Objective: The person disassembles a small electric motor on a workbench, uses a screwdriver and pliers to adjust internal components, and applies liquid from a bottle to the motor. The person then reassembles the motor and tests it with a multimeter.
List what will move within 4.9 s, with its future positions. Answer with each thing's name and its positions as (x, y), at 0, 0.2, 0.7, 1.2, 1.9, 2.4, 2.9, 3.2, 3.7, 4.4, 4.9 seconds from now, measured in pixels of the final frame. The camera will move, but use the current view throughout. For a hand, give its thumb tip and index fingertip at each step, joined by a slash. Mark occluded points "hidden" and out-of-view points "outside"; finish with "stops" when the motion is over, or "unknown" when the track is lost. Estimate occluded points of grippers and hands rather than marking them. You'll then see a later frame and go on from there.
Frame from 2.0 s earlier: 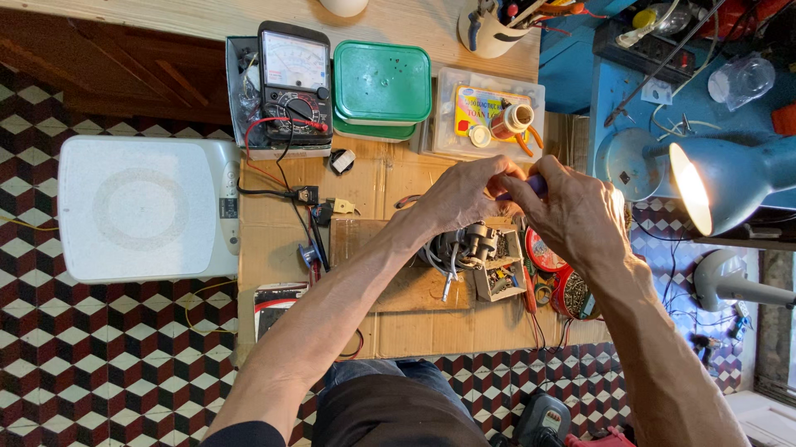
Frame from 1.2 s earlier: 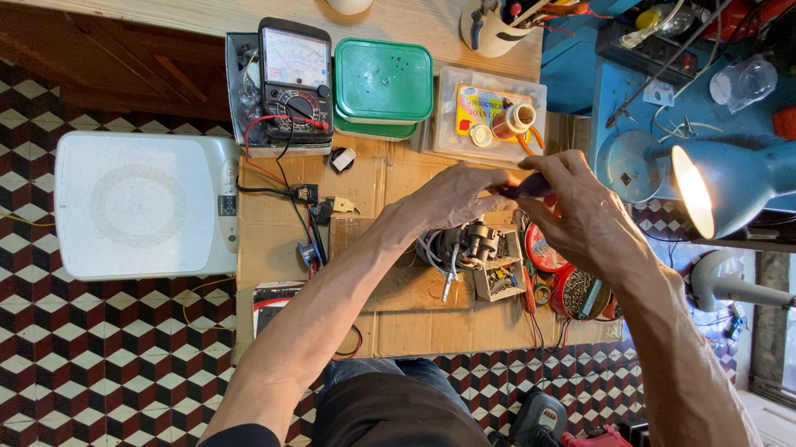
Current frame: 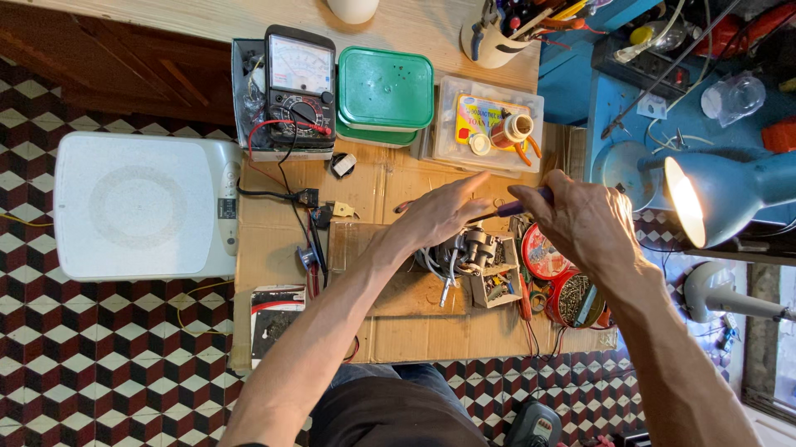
small electric motor: (468, 251) (469, 246) (466, 246) (464, 243) (457, 244) (461, 244) (457, 240) (459, 240) (455, 239) (463, 251) (463, 250)
purple-handled screwdriver: (510, 209) (507, 206) (501, 222) (502, 213) (498, 228) (494, 222) (492, 223) (492, 220) (486, 214) (537, 278) (531, 274)
left hand: (490, 213)/(486, 176) (465, 255)/(446, 206) (462, 282)/(456, 219) (458, 278)/(458, 220) (494, 269)/(439, 225) (493, 270)/(439, 225) (490, 268)/(437, 222) (491, 268)/(437, 223) (487, 262)/(435, 221) (467, 271)/(427, 218) (461, 263)/(424, 218)
right hand: (524, 201)/(550, 209) (512, 209)/(520, 181) (530, 228)/(505, 211) (504, 220)/(511, 208) (529, 230)/(492, 221) (525, 223)/(483, 216) (500, 229)/(497, 224) (497, 225)/(499, 224) (486, 218)/(498, 203) (549, 290)/(543, 269) (540, 286)/(529, 264)

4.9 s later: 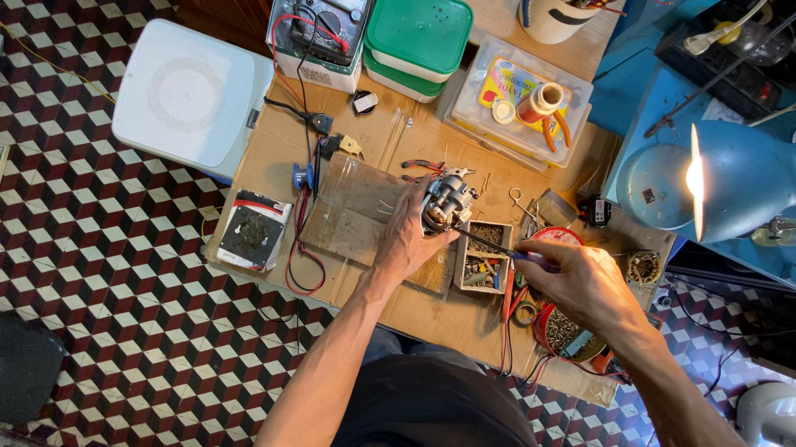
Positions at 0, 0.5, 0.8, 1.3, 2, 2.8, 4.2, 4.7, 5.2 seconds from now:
purple-handled screwdriver: (515, 255) (510, 247) (498, 232) (489, 219) (495, 212) (483, 201) (472, 196) (471, 196) (458, 186)
left hand: (454, 238)/(424, 173) (454, 236)/(423, 171) (457, 233)/(422, 170) (456, 231)/(424, 166) (457, 228)/(426, 165) (432, 209)/(427, 195) (426, 206)/(428, 201) stops
right hand: (519, 267)/(518, 246) (513, 259)/(513, 244) (515, 251)/(494, 228) (512, 240)/(510, 226) (492, 221)/(519, 219) (486, 210)/(489, 197) (476, 198)/(493, 206) (473, 203)/(494, 206) (482, 195)/(499, 186)

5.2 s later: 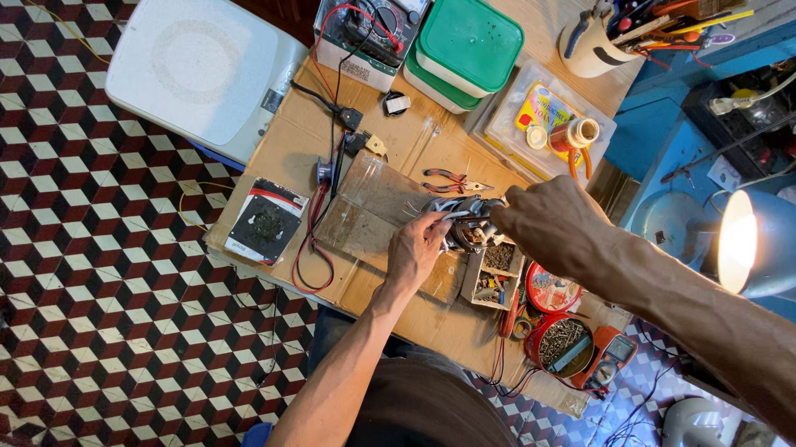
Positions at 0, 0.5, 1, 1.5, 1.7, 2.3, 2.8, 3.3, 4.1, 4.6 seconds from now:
small electric motor: (473, 223) (479, 224) (475, 220) (479, 212) (481, 206) (483, 206) (482, 227) (453, 236) (463, 242) (463, 239)
purple-handled screwdriver: (493, 217) (501, 220) (503, 210) (509, 200) (506, 195) (524, 211) (514, 222) (575, 305) (543, 302) (531, 295)
left hand: (447, 224)/(447, 217) (453, 229)/(453, 218) (475, 252)/(451, 206) (482, 243)/(448, 189) (478, 239)/(452, 195) (483, 238)/(455, 191) (485, 259)/(454, 207) (454, 267)/(436, 217) (460, 287)/(451, 205) (464, 270)/(446, 213)
right hand: (517, 231)/(535, 224) (531, 237)/(503, 214) (538, 222)/(538, 212) (533, 222)/(513, 193) (519, 227)/(512, 187) (517, 218)/(532, 209) (506, 226)/(538, 212) (580, 322)/(580, 301) (547, 318)/(546, 297) (538, 311)/(538, 295)

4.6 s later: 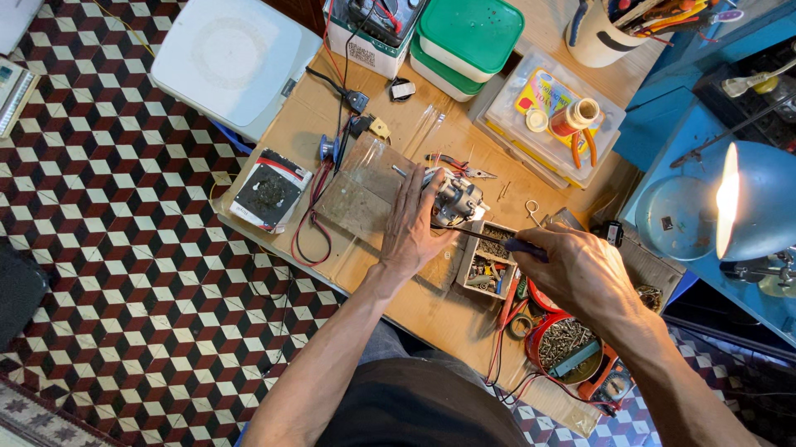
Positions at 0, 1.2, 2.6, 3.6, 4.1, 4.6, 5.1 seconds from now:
small electric motor: (454, 200) (457, 190) (468, 191) (465, 191) (438, 194) (455, 196) (427, 205)
purple-handled screwdriver: (510, 243) (485, 218) (496, 224) (486, 218) (572, 260) (548, 311) (596, 304)
left hand: (456, 234)/(436, 170) (443, 226)/(457, 157) (452, 223)/(459, 153) (449, 226)/(456, 156) (427, 227)/(451, 166) (468, 243)/(470, 179) (412, 191)/(417, 182)
right hand: (515, 256)/(519, 245) (514, 242)/(515, 224) (508, 236)/(526, 232) (484, 222)/(497, 230) (573, 269)/(571, 268) (554, 299)/(561, 291) (474, 274)/(477, 264)

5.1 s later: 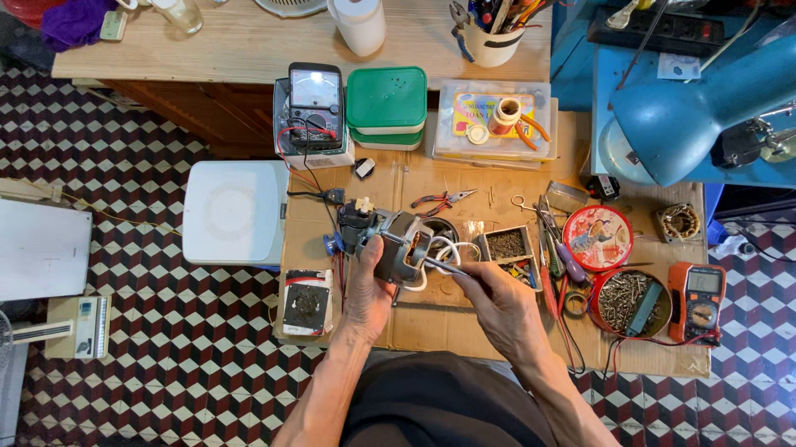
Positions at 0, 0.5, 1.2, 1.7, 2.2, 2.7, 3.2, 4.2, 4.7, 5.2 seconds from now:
small electric motor: (396, 246) (403, 250) (416, 257) (417, 260) (421, 260) (418, 260) (416, 260) (444, 265) (473, 268) (519, 230)
clear oil bottle with green cap: (781, 147) (781, 147) (781, 147) (781, 147) (781, 147) (781, 147) (781, 147) (781, 147) (781, 147) outside
left hand: (374, 244)/(386, 231) (379, 240)/(393, 239) (392, 242)/(411, 242) (396, 247)/(409, 245) (402, 250)/(416, 250) (395, 248)/(412, 246) (393, 248)/(414, 249) (414, 241)/(455, 255) (469, 221)/(495, 222) (487, 226)/(518, 217)
right hand: (459, 278)/(462, 267) (456, 286)/(456, 290) (484, 289)/(479, 282) (492, 281)/(484, 277) (515, 260)/(495, 280) (531, 252)/(500, 302) (491, 268)/(483, 290) (524, 312)/(522, 306) (768, 212)/(790, 210) outside

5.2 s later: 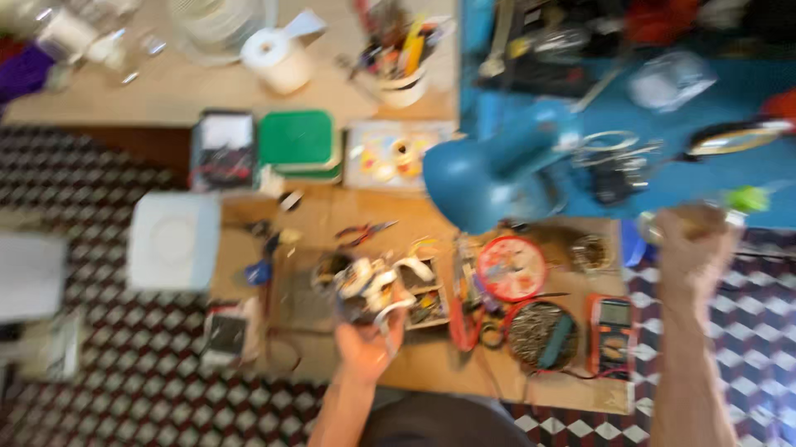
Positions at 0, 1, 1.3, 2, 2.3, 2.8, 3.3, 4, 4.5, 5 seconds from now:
small electric motor: (369, 291) (369, 308) (363, 307) (362, 309) stops
clear oil bottle with green cap: (696, 220) (424, 385) (421, 385) (410, 388) (408, 386) (406, 388) (407, 391) (411, 393) (413, 392) (418, 395)
left hand: (336, 290)/(370, 278) (333, 300)/(378, 294) (330, 301)/(373, 294) (327, 305)/(369, 295) (327, 304)/(368, 296) (326, 305)/(366, 296) (328, 305)/(365, 297) (331, 306)/(374, 298) (332, 305)/(373, 299) (327, 304)/(365, 294)
right hand: (648, 216)/(666, 206) (419, 377)/(424, 394) (417, 375)/(421, 395) (410, 370)/(407, 405) (408, 369)/(405, 404) (405, 370)/(405, 407) (406, 377)/(408, 407) (409, 380)/(410, 407) (411, 380)/(413, 407) (415, 384)/(418, 406)

